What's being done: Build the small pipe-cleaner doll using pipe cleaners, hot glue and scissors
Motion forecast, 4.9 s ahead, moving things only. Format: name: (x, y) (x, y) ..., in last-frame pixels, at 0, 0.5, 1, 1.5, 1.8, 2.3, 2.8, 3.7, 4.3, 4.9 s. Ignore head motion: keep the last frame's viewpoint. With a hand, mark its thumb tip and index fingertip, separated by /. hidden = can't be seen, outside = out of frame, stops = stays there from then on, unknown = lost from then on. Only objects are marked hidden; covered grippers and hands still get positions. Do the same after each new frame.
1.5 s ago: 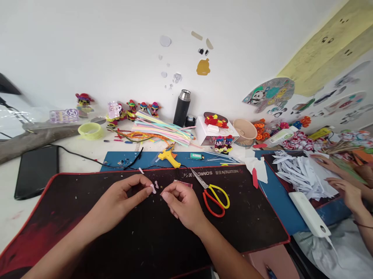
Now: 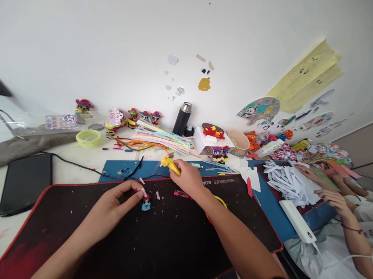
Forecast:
yellow hot glue gun: (170, 164) (183, 173) (184, 167) (178, 177) (177, 179) stops
pale pink pipe-cleaner piece: (144, 192) (147, 187) (147, 173) (146, 174) (147, 175) stops
left hand: (147, 191)/(143, 197) (151, 184)/(145, 191) (152, 169)/(146, 176) (148, 170)/(143, 177) (149, 171)/(145, 178) (150, 172)/(146, 179) stops
right hand: (172, 171)/(172, 164) (186, 175)/(183, 183) (187, 168)/(177, 181) (175, 176)/(166, 188) (172, 178)/(166, 193) (171, 180)/(167, 195) (171, 180)/(167, 196) stops

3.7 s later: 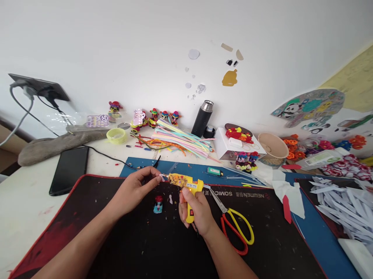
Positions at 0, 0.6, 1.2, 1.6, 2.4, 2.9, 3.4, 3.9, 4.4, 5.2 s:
yellow hot glue gun: (189, 188) (190, 188) (190, 188) (191, 188) (191, 188) (191, 188) (191, 188) (191, 189) (190, 189) (204, 199)
left hand: (165, 176)/(160, 181) (166, 176)/(161, 180) (165, 175)/(160, 180) (164, 175)/(160, 180) (162, 175)/(158, 179) (162, 173)/(157, 178) (161, 172)/(156, 177) (161, 171)/(156, 176) (158, 169)/(154, 173) (161, 175)/(158, 178)
right hand: (184, 186)/(181, 203) (183, 187)/(181, 205) (183, 187)/(181, 206) (183, 187)/(181, 206) (182, 188)/(181, 206) (183, 188)/(182, 207) (183, 188)/(181, 207) (182, 188)/(181, 208) (180, 189)/(174, 203) (199, 185)/(190, 194)

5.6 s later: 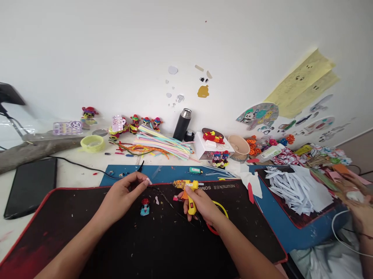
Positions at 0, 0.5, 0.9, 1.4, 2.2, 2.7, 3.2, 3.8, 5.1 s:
pale pink pipe-cleaner piece: (149, 181) (150, 183) (151, 184) (152, 184) (160, 200) (160, 206) (161, 205) (163, 200) (157, 193)
small blue and red pipe-cleaner doll: (145, 207) (145, 207) (145, 207) (145, 207) (145, 207) (145, 207) (145, 207) (145, 207) (150, 193)
pink lighter: (178, 198) (178, 198) (178, 198) (210, 196) (211, 192) stops
left hand: (150, 180)/(147, 184) (152, 182)/(148, 185) (152, 182)/(149, 186) (153, 183)/(149, 187) (162, 198)/(160, 203) (163, 202)/(160, 208) (161, 201)/(160, 202) (147, 217)/(150, 191) (154, 197)/(153, 183)
right hand: (184, 183)/(178, 197) (191, 190)/(193, 203) (193, 207)/(190, 200) (217, 201)/(218, 200) (165, 197)/(165, 204) (163, 205)/(163, 209) (163, 204)/(164, 210) (163, 200)/(167, 206) (159, 195)/(161, 201)

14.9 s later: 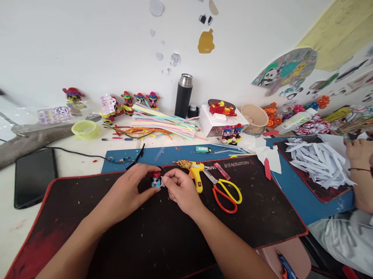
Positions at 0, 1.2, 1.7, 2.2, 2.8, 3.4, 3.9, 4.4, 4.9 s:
pale pink pipe-cleaner piece: hidden hidden hidden hidden (160, 184) (161, 184) (162, 180) (162, 179) (163, 176)
small blue and red pipe-cleaner doll: (156, 180) (156, 181) (155, 179) (154, 177) (151, 177) (150, 179) (146, 182) stops
left hand: (160, 184)/(160, 172) (160, 186)/(160, 172) (157, 183)/(158, 170) (155, 181)/(157, 167) (152, 182)/(157, 170) (153, 181)/(155, 172) (147, 171)/(147, 164) (146, 170)/(148, 166) (149, 173)/(148, 176)
right hand: (161, 176)/(165, 181) (161, 178)/(164, 182) (164, 175)/(166, 181) (164, 176)/(165, 181) (165, 174)/(165, 180) (165, 186)/(165, 189) (166, 185)/(164, 184) (166, 183)/(165, 182) (166, 179)/(165, 180)

